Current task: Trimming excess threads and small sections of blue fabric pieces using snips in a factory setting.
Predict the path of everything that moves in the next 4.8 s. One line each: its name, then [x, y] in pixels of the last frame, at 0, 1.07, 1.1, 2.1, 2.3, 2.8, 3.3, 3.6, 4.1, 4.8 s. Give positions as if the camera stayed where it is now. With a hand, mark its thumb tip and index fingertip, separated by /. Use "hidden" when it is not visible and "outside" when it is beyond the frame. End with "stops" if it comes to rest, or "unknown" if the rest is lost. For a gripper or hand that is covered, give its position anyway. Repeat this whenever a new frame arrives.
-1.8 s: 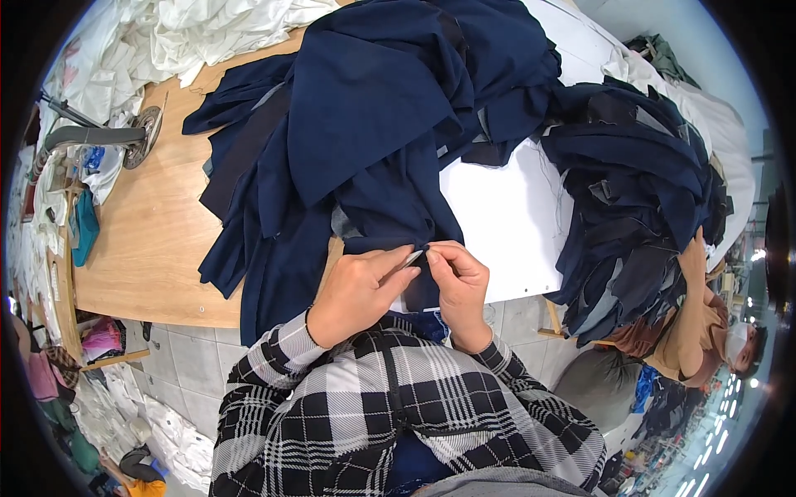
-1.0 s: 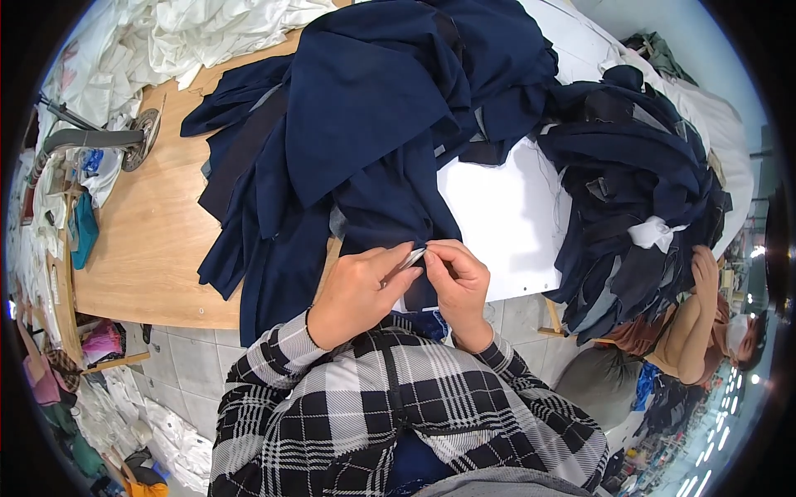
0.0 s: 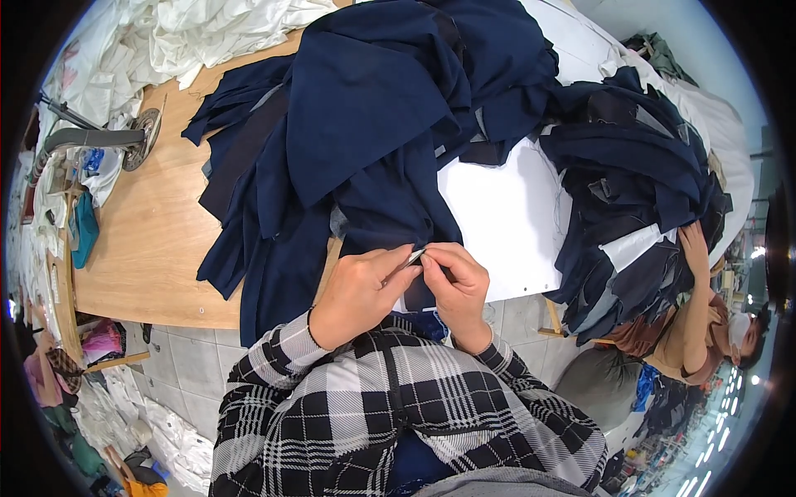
red-handled thread snips: [410, 257] [391, 230] [390, 230] [384, 231] [379, 228] [387, 235] [388, 226] [391, 226] [392, 220] [397, 253]
navy blue fabric piece: [392, 211] [396, 204] [396, 204] [394, 204] [397, 204] [395, 202] [397, 200] [397, 200] [398, 195] [396, 207]
left hand: [414, 271]/[410, 247] [410, 240]/[410, 246] [409, 239]/[409, 245] [407, 235]/[404, 248] [404, 229]/[402, 243] [412, 240]/[408, 241] [417, 235]/[412, 244] [417, 230]/[414, 242] [411, 229]/[404, 229] [403, 272]/[387, 247]
right hand: [425, 261]/[425, 251] [423, 257]/[423, 251] [423, 257]/[423, 251] [424, 251]/[421, 247] [426, 248]/[422, 243] [424, 247]/[419, 244] [428, 244]/[424, 241] [423, 248]/[428, 236] [426, 257]/[416, 249] [425, 253]/[417, 228]

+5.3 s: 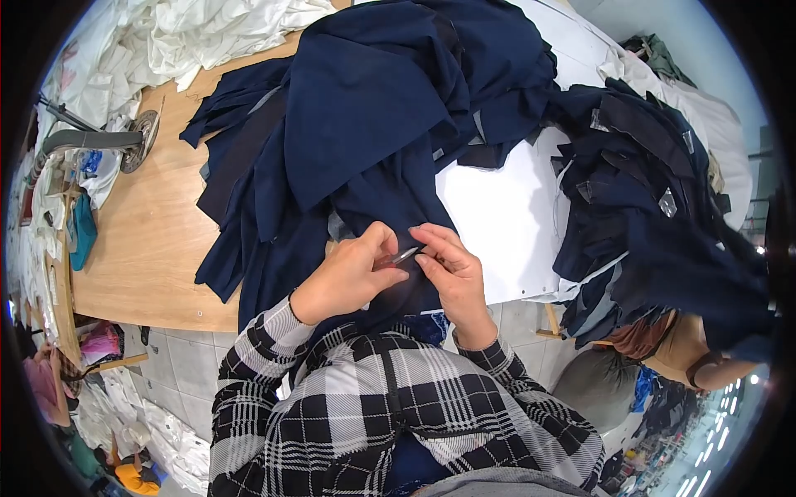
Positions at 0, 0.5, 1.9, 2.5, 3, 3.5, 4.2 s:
red-handled thread snips: [400, 257] [363, 239] [386, 235] [363, 223] [369, 210] stops
navy blue fabric piece: [393, 211] [393, 198] [387, 199] [390, 196] [392, 188] stops
left hand: [400, 271]/[386, 249] [390, 257]/[393, 223] [401, 248]/[398, 231] [390, 221]/[386, 236] [395, 219]/[391, 223] [399, 221]/[392, 205] [392, 216]/[389, 202]
right hand: [419, 259]/[413, 231] [434, 244]/[437, 206] [416, 241]/[409, 232] [413, 246]/[417, 216] [411, 253]/[399, 243] [413, 232]/[407, 208] [411, 234]/[410, 201]

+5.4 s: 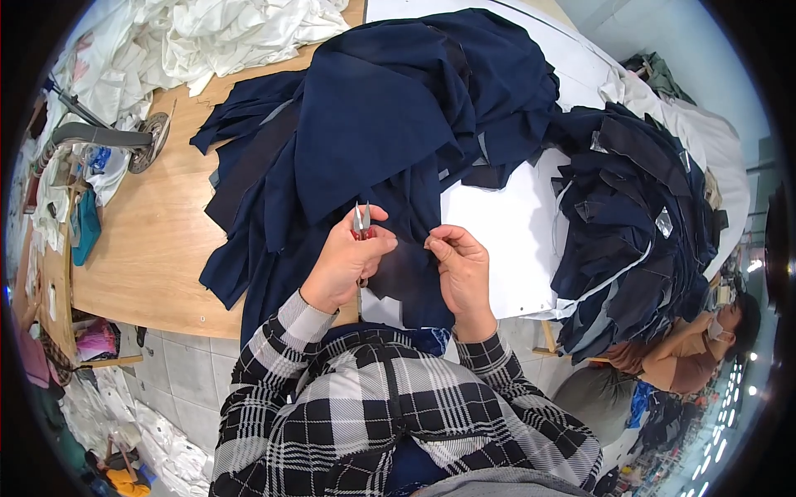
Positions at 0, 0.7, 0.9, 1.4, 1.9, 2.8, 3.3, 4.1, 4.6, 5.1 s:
red-handled thread snips: [362, 230] [363, 230] [364, 229] [350, 225] [371, 250] [372, 238] [347, 230] [363, 232] [367, 236] [360, 252]
left hand: [392, 239]/[382, 217] [394, 242]/[384, 219] [393, 241]/[384, 220] [381, 234]/[372, 215] [374, 264]/[363, 240] [375, 249]/[364, 226] [376, 236]/[375, 236] [388, 237]/[389, 240] [397, 249]/[396, 248] [393, 249]/[389, 237]
right hand: [432, 242]/[432, 230] [431, 247]/[429, 250] [425, 244]/[417, 253] [418, 233]/[406, 237] [416, 230]/[404, 231] [414, 234]/[402, 233] [441, 316]/[436, 311] [410, 243]/[403, 237] [418, 249]/[411, 240] [421, 249]/[414, 237]

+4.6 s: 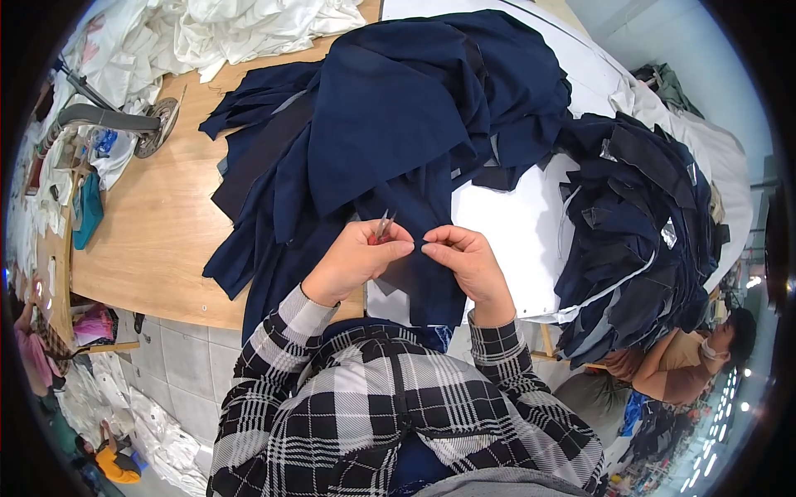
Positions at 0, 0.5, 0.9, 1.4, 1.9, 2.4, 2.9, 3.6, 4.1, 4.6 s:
red-handled thread snips: [379, 231] [372, 246] [389, 235] [412, 283] [385, 282] [401, 281] [152, 269] [249, 266] [401, 263] [368, 247]
navy blue fabric piece: [410, 209] [412, 209] [414, 205] [410, 208] [411, 207] [414, 204] [416, 213] [442, 207] [419, 220] [410, 215]
left hand: [409, 246]/[408, 245] [406, 245]/[402, 233] [415, 242]/[413, 235] [412, 272]/[421, 251] [408, 265]/[414, 248] [408, 252]/[414, 237] [168, 238]/[173, 240] [274, 257]/[272, 251] [429, 277]/[430, 252] [394, 260]/[409, 248]
right hand: [430, 246]/[423, 237] [433, 246]/[426, 234] [433, 248]/[426, 237] [446, 237]/[442, 221] [444, 242]/[449, 216] [435, 246]/[433, 224] [443, 293]/[473, 270] [518, 277]/[517, 265] [441, 287]/[434, 260] [430, 257]/[429, 254]

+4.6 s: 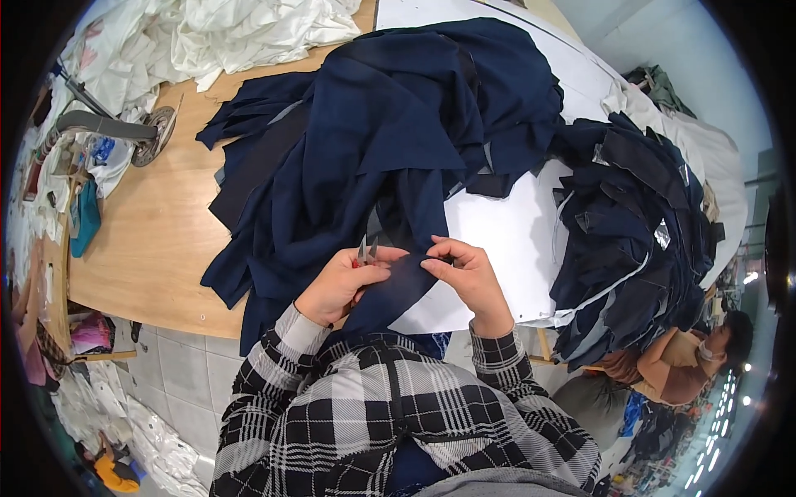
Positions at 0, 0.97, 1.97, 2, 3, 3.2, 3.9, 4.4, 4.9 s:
red-handled thread snips: [364, 256] [380, 252] [371, 262] [372, 262] [380, 250] [378, 246] [364, 241] [373, 257] [365, 258]
left hand: [390, 268]/[405, 256] [405, 263]/[407, 265] [398, 278]/[401, 272] [398, 277]/[401, 271] [406, 258]/[405, 255] [401, 250]/[403, 258] [395, 244]/[391, 254] [391, 264]/[384, 244] [384, 273]/[380, 245]
right hand: [426, 264]/[425, 262] [423, 273]/[417, 250] [487, 244]/[482, 245] [491, 250]/[485, 251] [418, 269]/[419, 242] [422, 269]/[420, 245] [420, 278]/[410, 261] [414, 264]/[404, 245] [413, 271]/[405, 242]

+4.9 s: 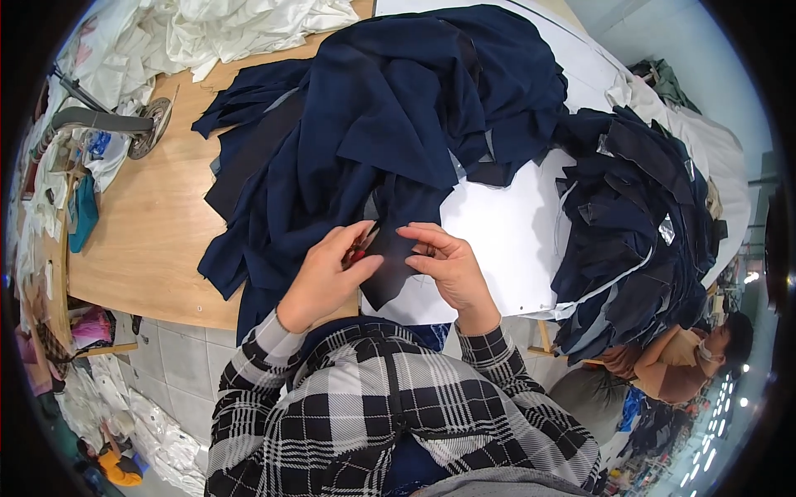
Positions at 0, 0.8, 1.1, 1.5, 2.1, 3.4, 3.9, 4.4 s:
red-handled thread snips: [361, 247] [384, 266] [384, 267] [368, 256] [371, 259] [382, 270] [378, 267] [381, 244]
left hand: [380, 263]/[377, 235] [388, 280]/[374, 260] [384, 281]/[371, 262] [397, 274]/[393, 230] [402, 277]/[405, 240] [402, 272]/[403, 256] [397, 265]/[401, 245] [408, 251]/[407, 257]
right hand: [410, 262]/[403, 232] [402, 275]/[390, 248] [401, 278]/[389, 248] [412, 270]/[406, 227] [513, 315]/[518, 293] [424, 244]/[417, 235] [424, 246]/[425, 229] [406, 267]/[410, 253]

